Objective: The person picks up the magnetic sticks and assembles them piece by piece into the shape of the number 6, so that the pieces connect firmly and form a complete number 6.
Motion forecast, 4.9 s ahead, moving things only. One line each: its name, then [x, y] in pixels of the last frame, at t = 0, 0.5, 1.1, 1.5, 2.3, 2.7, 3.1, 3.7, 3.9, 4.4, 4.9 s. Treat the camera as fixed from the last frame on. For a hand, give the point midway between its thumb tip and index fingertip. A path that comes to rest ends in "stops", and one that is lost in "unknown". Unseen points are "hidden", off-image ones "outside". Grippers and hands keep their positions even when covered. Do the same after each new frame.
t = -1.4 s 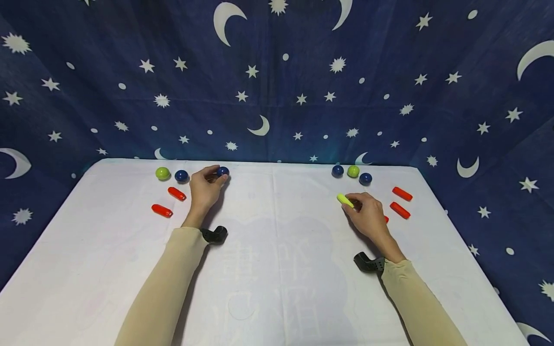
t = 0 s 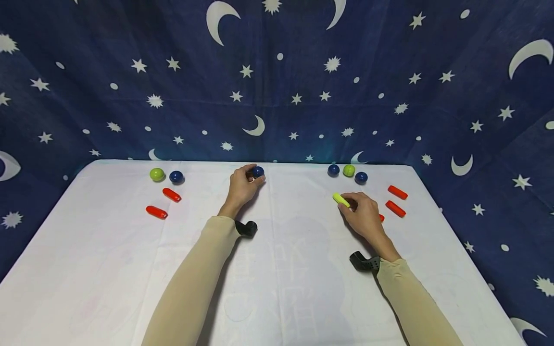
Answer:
yellow-green magnetic stick: [342, 200] [341, 200] [318, 188] [298, 178] [274, 172] stops
right hand: [344, 201] [343, 200] [320, 188] [299, 179] [275, 171] [273, 172] [279, 169] [312, 163] [329, 162] [338, 166] [335, 165]

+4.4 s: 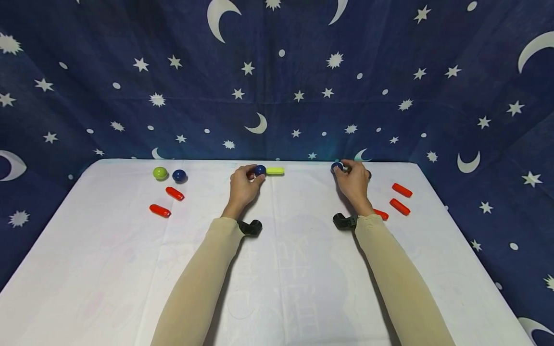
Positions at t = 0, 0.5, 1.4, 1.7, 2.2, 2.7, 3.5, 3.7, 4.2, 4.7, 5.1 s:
dark blue magnetic ball: [337, 167] [334, 167] [296, 171] [290, 171] stops
red magnetic stick: [175, 193] [175, 193] [175, 193] [175, 193] [175, 193] [175, 193] [175, 193] [175, 193] [174, 191] [205, 184] [247, 183]
left hand: [261, 170] [261, 170] [261, 170] [261, 170] [261, 170] [247, 167] [171, 186] [173, 190] [173, 190] [207, 183] [248, 183]
right hand: [341, 164] [338, 163] [296, 169] [291, 170] stops

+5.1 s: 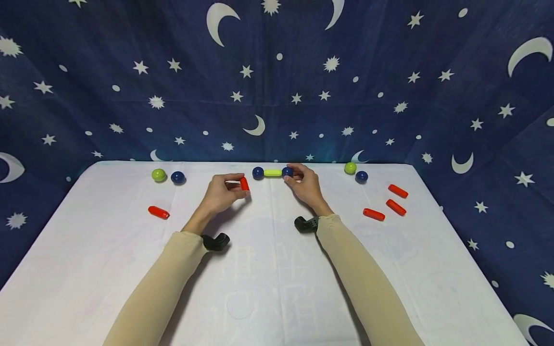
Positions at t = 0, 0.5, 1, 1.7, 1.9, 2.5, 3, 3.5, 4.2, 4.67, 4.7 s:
red magnetic stick: [245, 185] [259, 185] stops
dark blue magnetic ball: [177, 178] [177, 178] [177, 178] [177, 178] [178, 178] [178, 177] [190, 175] [235, 186] [258, 197] stops
left hand: [246, 184] [262, 184] [261, 184] [229, 175] [205, 169] [179, 175] [190, 173] [236, 186] [260, 199] stops

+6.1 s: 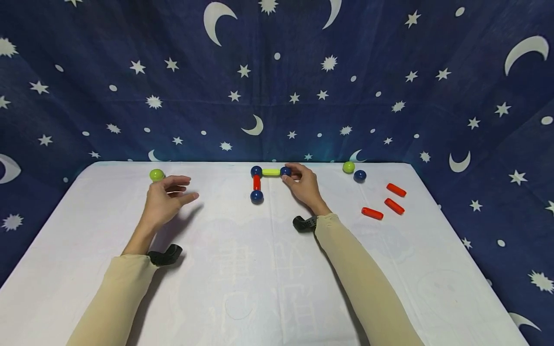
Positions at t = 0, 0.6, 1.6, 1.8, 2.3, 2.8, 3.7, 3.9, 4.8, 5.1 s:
red magnetic stick: hidden [156, 211] [214, 207] [240, 213] [256, 214] [257, 212] [256, 207] stops
left hand: [193, 188] [161, 207] [216, 210] [242, 214] [260, 215] [262, 213] [260, 209] [260, 209] [158, 162] [149, 169]

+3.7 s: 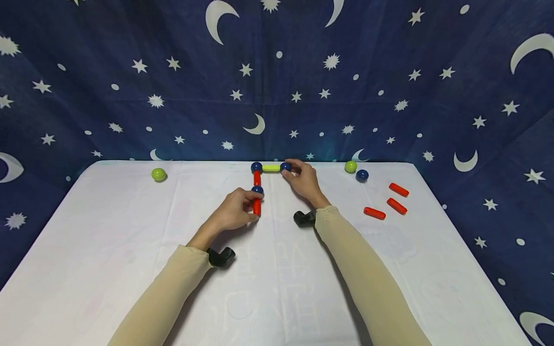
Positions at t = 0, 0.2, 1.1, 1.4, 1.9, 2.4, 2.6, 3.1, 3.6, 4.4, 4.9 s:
lime green magnetic ball: [158, 175] [158, 175] [158, 175] [158, 175] [164, 174] [234, 203] [248, 218] [257, 221] stops
left hand: [261, 208] [261, 209] [159, 162] [151, 168] [163, 173] [234, 205] [248, 221] [257, 225] [259, 225] [260, 188] [260, 189]

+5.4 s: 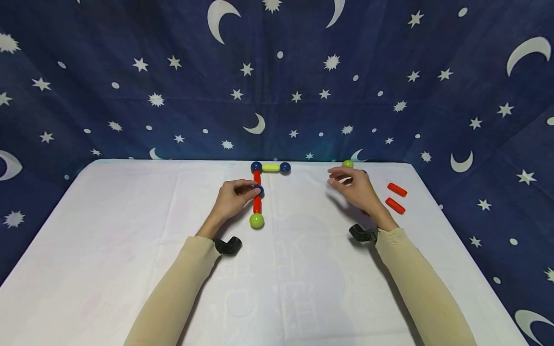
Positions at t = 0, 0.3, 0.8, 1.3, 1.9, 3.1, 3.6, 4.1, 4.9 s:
red magnetic stick: [372, 212] [372, 212] [373, 212] [369, 208] [322, 194] [276, 189] stops
right hand: [331, 176] [359, 193] [370, 214] [365, 209] [318, 196] [270, 190] stops

